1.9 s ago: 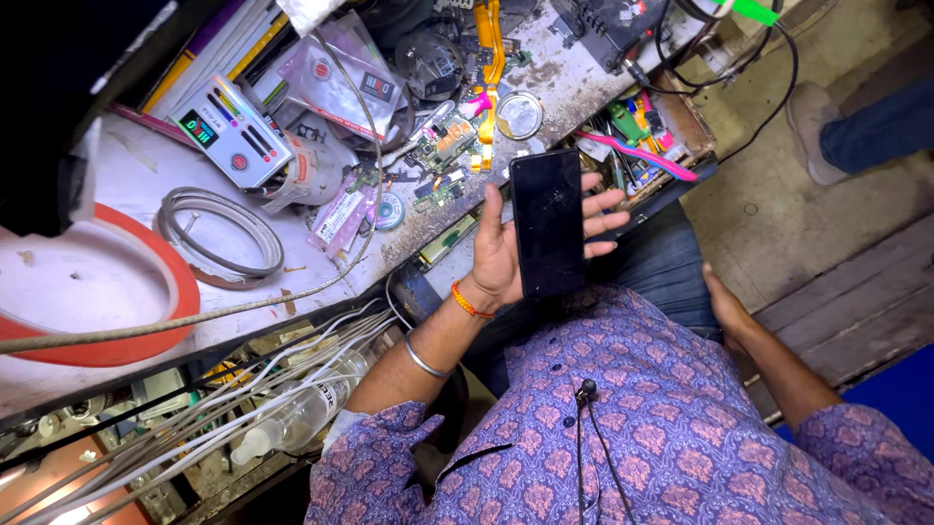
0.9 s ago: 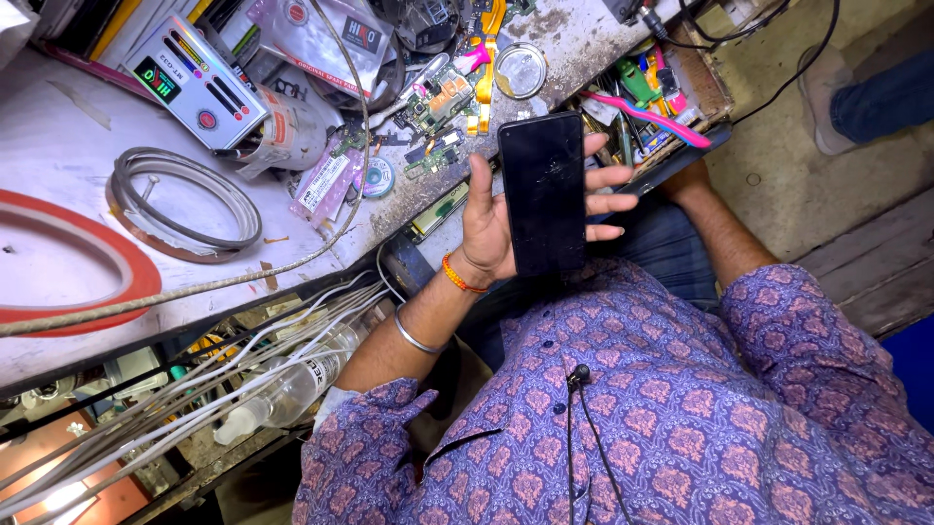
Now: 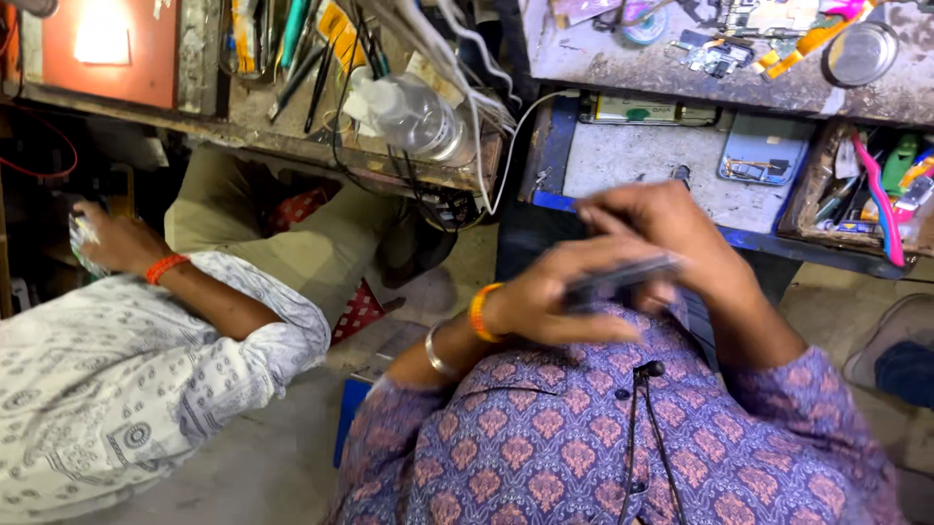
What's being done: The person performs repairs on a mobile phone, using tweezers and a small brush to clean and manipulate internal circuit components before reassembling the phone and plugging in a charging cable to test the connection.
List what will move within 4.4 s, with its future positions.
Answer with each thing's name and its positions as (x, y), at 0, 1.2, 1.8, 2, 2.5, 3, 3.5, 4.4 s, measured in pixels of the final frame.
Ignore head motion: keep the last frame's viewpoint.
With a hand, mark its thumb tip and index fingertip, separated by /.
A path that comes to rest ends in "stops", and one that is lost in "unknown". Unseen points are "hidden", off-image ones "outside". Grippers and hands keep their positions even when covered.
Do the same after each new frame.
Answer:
black smartphone: (620, 280) (486, 250) (489, 247) (490, 246) (531, 220) (690, 152) (703, 148) (723, 147)
white charging cable: (514, 139) (511, 140) (515, 139) (509, 140) (453, 179) (532, 198) (534, 198) (543, 204)
left hand: (631, 337)/(666, 256) (513, 267)/(511, 212) (513, 261)/(510, 206) (511, 262)/(508, 206) (542, 239)/(568, 175) (637, 98)/(732, 96) (656, 112)/(749, 99) (695, 139)/(763, 114)
right hand: (592, 216)/(584, 202) (560, 119)/(562, 121) (570, 121)/(577, 104) (559, 118)/(567, 103) (614, 271)/(617, 260) (711, 272)/(700, 253) (709, 270)/(694, 262) (715, 262)/(726, 231)

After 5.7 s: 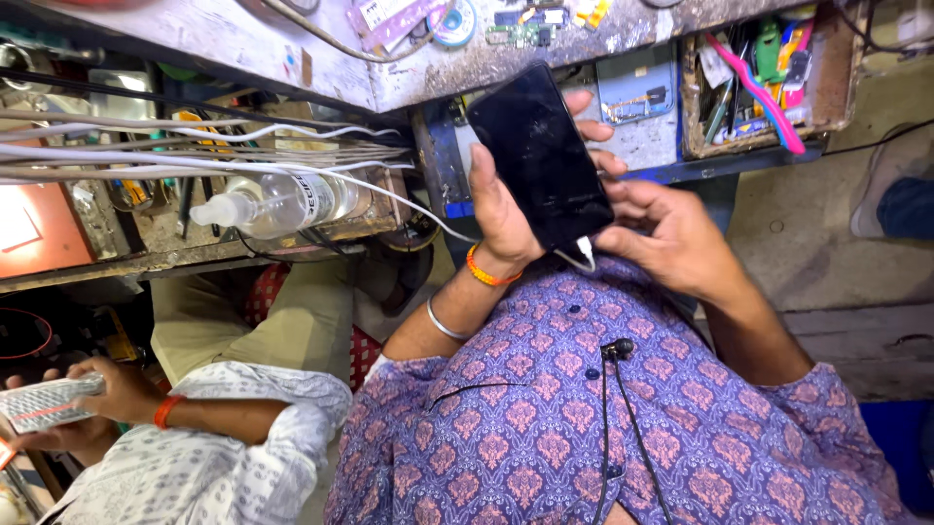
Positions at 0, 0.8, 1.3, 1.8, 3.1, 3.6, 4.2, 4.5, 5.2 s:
black smartphone: (540, 156) (555, 173) (546, 148) (525, 155) (523, 157) (531, 160) (536, 162) (538, 166) (545, 175)
left hand: (469, 146)/(579, 107) (490, 137)/(606, 125) (495, 113)/(588, 99) (467, 137)/(558, 113) (464, 136)/(557, 112) (472, 137)/(567, 115) (483, 137)/(577, 120) (485, 142)/(577, 122) (489, 143)/(580, 125)
right hand: (605, 231)/(600, 205) (632, 185)/(611, 161) (638, 172)/(629, 168) (570, 235)/(576, 223) (624, 198)/(619, 210) (620, 176)/(629, 205) (617, 176)/(623, 203) (616, 178)/(621, 203) (761, 244)/outside

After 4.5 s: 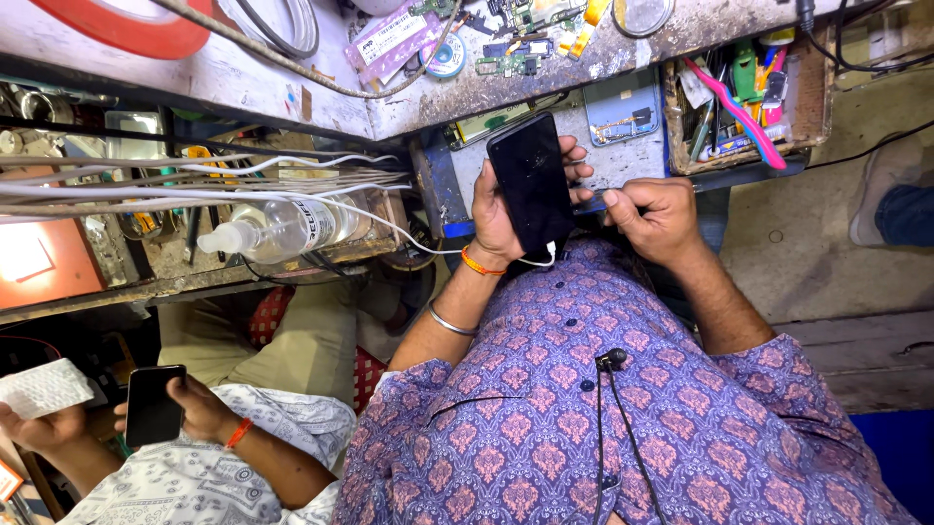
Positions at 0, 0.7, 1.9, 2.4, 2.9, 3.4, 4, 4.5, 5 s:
black smartphone: (531, 182) (538, 192) (519, 149) (514, 148) (510, 152) (500, 151) (515, 157) (526, 162) (523, 160)
white charging cable: (422, 246) (425, 254) (410, 212) (409, 220) (515, 247) (507, 246) (425, 233) (419, 229) (415, 226)
left hand: (479, 162)/(567, 140) (483, 163)/(570, 143) (474, 91)/(556, 100) (462, 102)/(548, 100) (456, 104)/(545, 101) (445, 109)/(531, 104) (463, 103)/(552, 113) (480, 106)/(564, 123) (482, 103)/(564, 122)
right hand: (606, 192)/(613, 216) (744, 253)/(918, 127) outside (613, 198)/(617, 212) (616, 185)/(634, 211) (611, 191)/(629, 216) (607, 190)/(622, 216) (604, 192)/(611, 216) (606, 193)/(589, 201)

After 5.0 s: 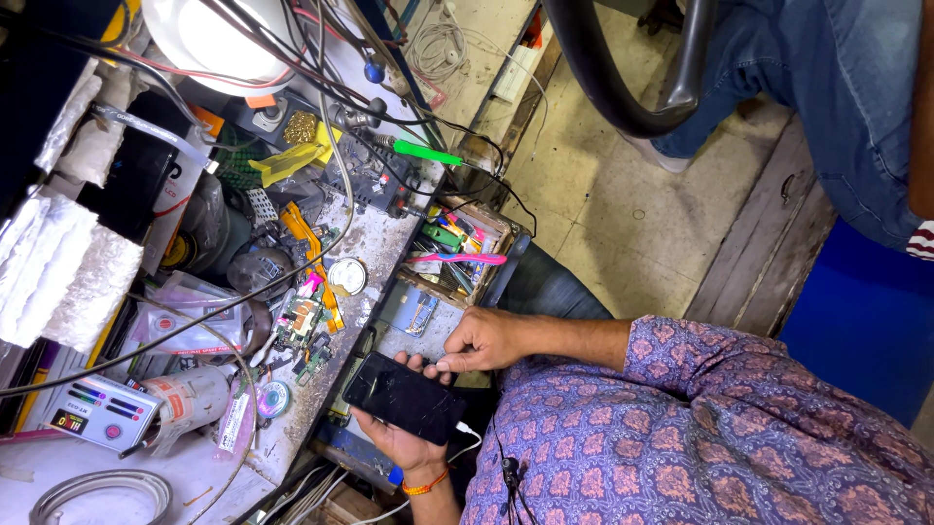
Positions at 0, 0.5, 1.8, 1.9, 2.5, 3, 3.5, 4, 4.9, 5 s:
black smartphone: (404, 398) (406, 402) (405, 404) (405, 404) (409, 403) (406, 400) (421, 395) (423, 385) (438, 352) (438, 355)
white charging cable: (387, 512) (392, 513) (464, 459) (464, 460) (466, 460) (464, 455) (403, 516) (406, 504) (441, 464) (441, 464)
left hand: (351, 408)/(400, 356) (357, 410)/(405, 360) (350, 414)/(391, 361) (351, 413)/(391, 362) (354, 411)/(394, 360) (354, 411)/(394, 358) (370, 409)/(406, 355) (378, 403)/(409, 351) (343, 400)/(319, 390) (336, 403)/(311, 394)
right hand: (445, 371)/(451, 377) (449, 372)/(460, 378) (439, 365)/(464, 376) (439, 364)/(465, 376) (439, 365)/(458, 376) (437, 365)/(447, 378) (445, 359)/(466, 368) (447, 355)/(465, 361) (450, 360)/(462, 352) (449, 362)/(459, 355)

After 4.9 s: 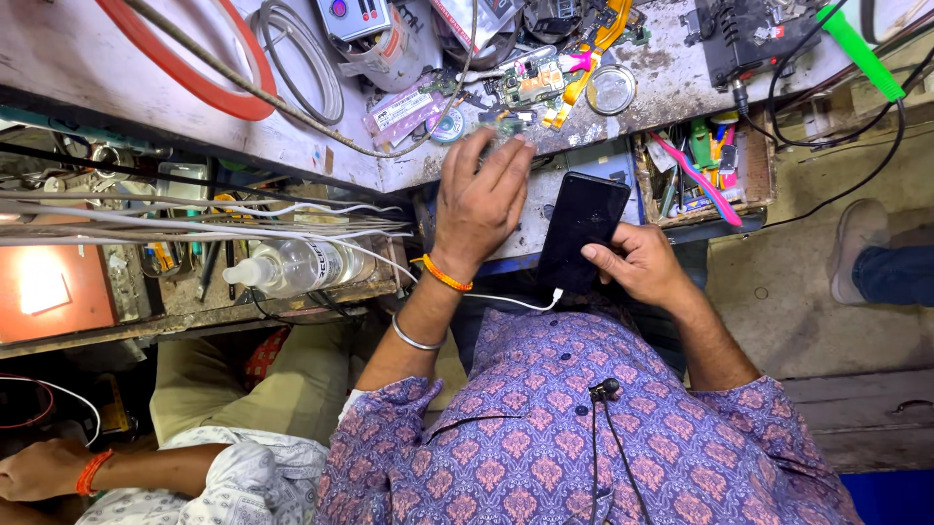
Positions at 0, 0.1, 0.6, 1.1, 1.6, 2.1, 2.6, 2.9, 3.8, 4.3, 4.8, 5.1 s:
black smartphone: (582, 232) (581, 234) (582, 232) (581, 232) (579, 232) (581, 233) (581, 233) (581, 233) (581, 233) (578, 234) (567, 263) (559, 263)
white charging cable: (474, 296) (476, 296) (482, 297) (479, 296) (460, 296) (463, 294) (478, 296) (473, 295) (457, 289) (455, 291) (415, 285) (414, 285)
phone circuit board: (531, 77) (531, 77) (531, 77) (531, 77) (537, 78) (509, 127) (518, 169) hidden hidden hidden hidden hidden
left hand: (521, 173)/(526, 142) (513, 166)/(517, 136) (553, 165)/(566, 126) (562, 151)/(577, 112) (528, 97)/(539, 39) (525, 150)/(503, 102) (516, 192)/(512, 165) (514, 190)/(488, 179) (499, 192)/(475, 178) (509, 200)/(493, 176) (513, 225)/(512, 206) (510, 226)/(516, 201)
right hand: (587, 250)/(593, 256) (586, 251)/(589, 254) (586, 248)/(591, 253) (586, 249)/(593, 253) (584, 249)/(592, 255) (586, 248)/(595, 254) (586, 251)/(594, 254) (585, 250)/(592, 252) (583, 251)/(594, 255) (582, 252)/(591, 256) (578, 272)/(574, 252) (570, 275)/(565, 257)

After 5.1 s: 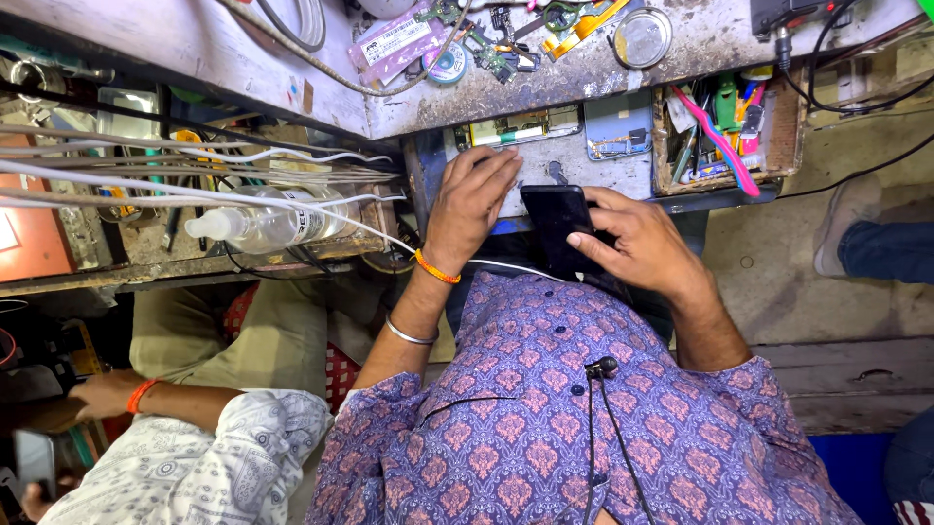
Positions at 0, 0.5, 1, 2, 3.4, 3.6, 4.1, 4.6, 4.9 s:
black smartphone: (562, 229) (568, 229) (577, 222) (587, 208) (573, 206) stops
white charging cable: (404, 245) (406, 239) (423, 247) (424, 253) (430, 263) stops
clear plastic spray bottle: (274, 220) (274, 220) (274, 220) (274, 220) (225, 183) (223, 185) (218, 204) (218, 204) (215, 195)
left hand: (512, 185)/(521, 157) (523, 186)/(528, 158) (511, 234)/(522, 201) (457, 258)/(444, 244) (280, 171)/(184, 188) (281, 182)/(177, 196) (274, 232)/(213, 250) (343, 263)/(323, 255) (272, 204)/(174, 220)
right hand: (574, 242)/(569, 222) (579, 239)/(572, 221) (585, 232)/(582, 217) (592, 219)/(588, 211) (576, 218)/(579, 211) stops

